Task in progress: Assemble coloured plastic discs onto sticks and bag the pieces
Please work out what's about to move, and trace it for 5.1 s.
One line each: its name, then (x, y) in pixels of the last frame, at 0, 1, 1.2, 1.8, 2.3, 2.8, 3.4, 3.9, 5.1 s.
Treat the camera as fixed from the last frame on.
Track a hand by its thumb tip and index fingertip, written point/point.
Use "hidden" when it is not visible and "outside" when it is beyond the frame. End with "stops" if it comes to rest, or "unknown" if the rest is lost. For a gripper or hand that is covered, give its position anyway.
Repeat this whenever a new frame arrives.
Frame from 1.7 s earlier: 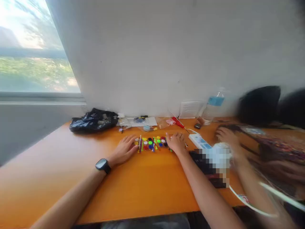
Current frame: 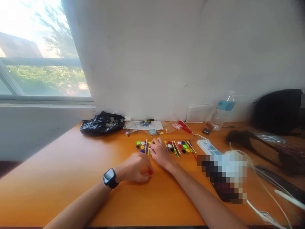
red plastic disc: (150, 172) (156, 177) (157, 178) (156, 180) (156, 180) (156, 180) (157, 177) hidden hidden
red plastic stick: hidden hidden hidden (153, 147) (159, 159) (156, 162) (156, 157) (152, 160) (154, 164)
left hand: (149, 174)/(149, 175) (158, 184)/(157, 179) (158, 185)/(157, 178) (144, 149)/(145, 154) (153, 161)/(153, 162) (150, 163)/(148, 166) (159, 182)/(155, 171) (154, 169)/(151, 160) (152, 166)/(151, 166)
right hand: (150, 147)/(149, 150) (147, 148)/(148, 150) (147, 147)/(148, 149) (154, 147)/(154, 149) (157, 159)/(159, 161) (157, 161)/(157, 160) (162, 156)/(162, 157) (157, 161)/(159, 162) (154, 164)/(157, 166)

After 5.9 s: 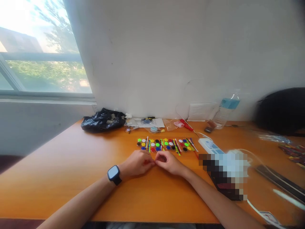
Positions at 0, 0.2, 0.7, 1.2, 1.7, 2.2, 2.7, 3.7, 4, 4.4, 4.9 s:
red plastic disc: hidden hidden hidden hidden (154, 163) (154, 151) (152, 150) (146, 143) (146, 144) (147, 142) (146, 145)
red plastic stick: (155, 162) (155, 161) (155, 162) (155, 160) (152, 163) (155, 152) (155, 154) (146, 144) (146, 145) (147, 143) (146, 147)
left hand: (153, 163)/(148, 167) (153, 163)/(148, 168) (151, 164)/(147, 167) (153, 165)/(150, 165) (153, 166)/(152, 164) (152, 155)/(155, 150) (153, 150)/(155, 148) (146, 143)/(149, 144) (146, 143)/(149, 145) (144, 140)/(148, 141) (148, 145)/(149, 144)
right hand: (154, 163)/(157, 163) (154, 163)/(156, 163) (155, 164)/(157, 163) (155, 163)/(156, 163) (154, 162)/(157, 162) (158, 151)/(160, 153) (157, 148)/(156, 147) (178, 135)/(175, 155) (177, 136)/(176, 155) (176, 136)/(175, 155) (172, 139)/(174, 157)

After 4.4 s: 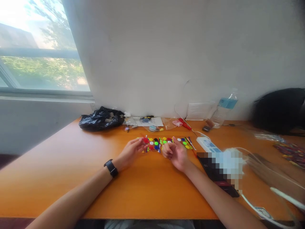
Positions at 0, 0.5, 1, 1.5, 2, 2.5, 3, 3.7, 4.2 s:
red plastic disc: (145, 141) (145, 143) (137, 151) (128, 158) stops
red plastic stick: (145, 142) (145, 145) (142, 159) (128, 162) (127, 159) stops
green plastic disc: (138, 139) (138, 139) (138, 139) (138, 139) (138, 139) (137, 139) (132, 139) (129, 142) (128, 142)
green plastic stick: hidden hidden hidden hidden (148, 146) (148, 146) (148, 146) (148, 147) (149, 154)
left hand: (142, 139)/(146, 140) (146, 143)/(147, 143) (144, 155)/(145, 151) (131, 161)/(130, 159) (134, 143)/(129, 144) (136, 139)/(141, 140) (133, 141)/(134, 140) (130, 143)/(130, 142) (129, 143)/(130, 142)
right hand: (174, 135)/(174, 154) (170, 137)/(172, 155) (154, 153)/(158, 159) (153, 156)/(157, 162) (151, 162)/(150, 159) (149, 163)/(146, 154) (149, 163)/(146, 153) (150, 163)/(146, 155) (152, 162)/(153, 165)

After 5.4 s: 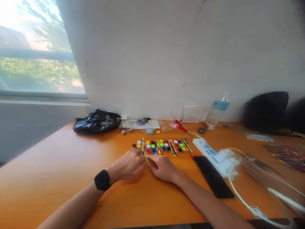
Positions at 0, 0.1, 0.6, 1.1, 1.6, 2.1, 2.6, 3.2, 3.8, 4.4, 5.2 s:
green plastic disc: hidden hidden hidden hidden (154, 175) (155, 167) (150, 158) (148, 155) (149, 155) (151, 156) (151, 161)
green plastic stick: (146, 156) (146, 157) (148, 157) (149, 158) (150, 160) (155, 151) (155, 147) (155, 145) (149, 152) (148, 155) (152, 160)
left hand: (144, 162)/(141, 167) (145, 162)/(140, 167) (147, 162)/(144, 167) (149, 159)/(148, 162) (157, 180)/(159, 179) (161, 174)/(161, 166) (156, 165)/(155, 155) (153, 160)/(154, 151) (156, 160)/(156, 155) (156, 158)/(157, 155) (154, 163)/(156, 160)
right hand: (147, 163)/(144, 161) (148, 163)/(146, 162) (150, 163)/(153, 165) (152, 162)/(154, 163) (155, 164)/(155, 165) (155, 150)/(158, 151) (157, 150)/(158, 148) (159, 148)/(157, 146) (153, 156)/(151, 153) (152, 158)/(153, 156) (154, 161)/(155, 159)

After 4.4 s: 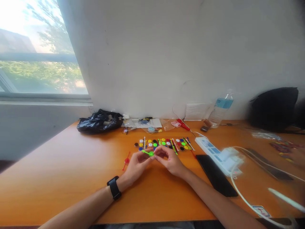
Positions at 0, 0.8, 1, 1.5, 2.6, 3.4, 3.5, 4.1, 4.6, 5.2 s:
green plastic disc: (152, 154) (152, 159) (152, 160) (151, 161) (154, 156) (151, 152) (150, 151) (139, 140) (121, 127) hidden
green plastic stick: (149, 153) (153, 158) (153, 159) (154, 161) (155, 158) (151, 153) (150, 151) (139, 140) (121, 127) (123, 129)
left hand: (157, 157)/(158, 153) (156, 161)/(157, 158) (155, 162)/(157, 160) (150, 164)/(156, 160) (154, 160)/(155, 155) (152, 155)/(150, 152) (152, 154)/(150, 151) (137, 140)/(139, 138) (117, 128)/(119, 126) (125, 132)/(125, 134)
right hand: (153, 156)/(154, 154) (155, 159)/(156, 157) (155, 160)/(157, 158) (154, 160)/(157, 160) (158, 151)/(158, 142) (169, 145)/(169, 163) (167, 145)/(167, 162) (166, 144)/(165, 161) (164, 144)/(164, 161) (162, 145)/(163, 162)

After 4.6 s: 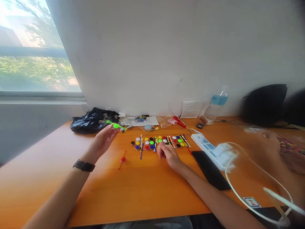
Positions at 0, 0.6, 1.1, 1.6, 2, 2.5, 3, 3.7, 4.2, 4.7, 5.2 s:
green plastic disc: (116, 126) hidden hidden hidden hidden (130, 160) (129, 159) (129, 157) (129, 157) (129, 157) hidden
green plastic stick: (116, 126) (118, 128) (134, 148) (133, 154) (132, 158) (131, 164) (129, 164) (127, 156) stops
left hand: (111, 126)/(114, 125) (120, 131)/(120, 133) (134, 149)/(133, 153) (132, 153)/(131, 158) (131, 154)/(133, 154) (130, 146)/(129, 147) (129, 159)/(125, 162) (135, 151)/(138, 150) (135, 153)/(141, 152) (137, 155)/(139, 159) (142, 164)/(141, 171)
right hand: (160, 142)/(161, 158) (158, 143)/(159, 160) (146, 166)/(141, 160) (146, 168)/(140, 159) (147, 168)/(141, 162) (146, 168)/(141, 163) (146, 167)/(142, 165) (147, 169)/(141, 162) (146, 169)/(144, 166) (148, 168)/(149, 171) (148, 163)/(148, 166)

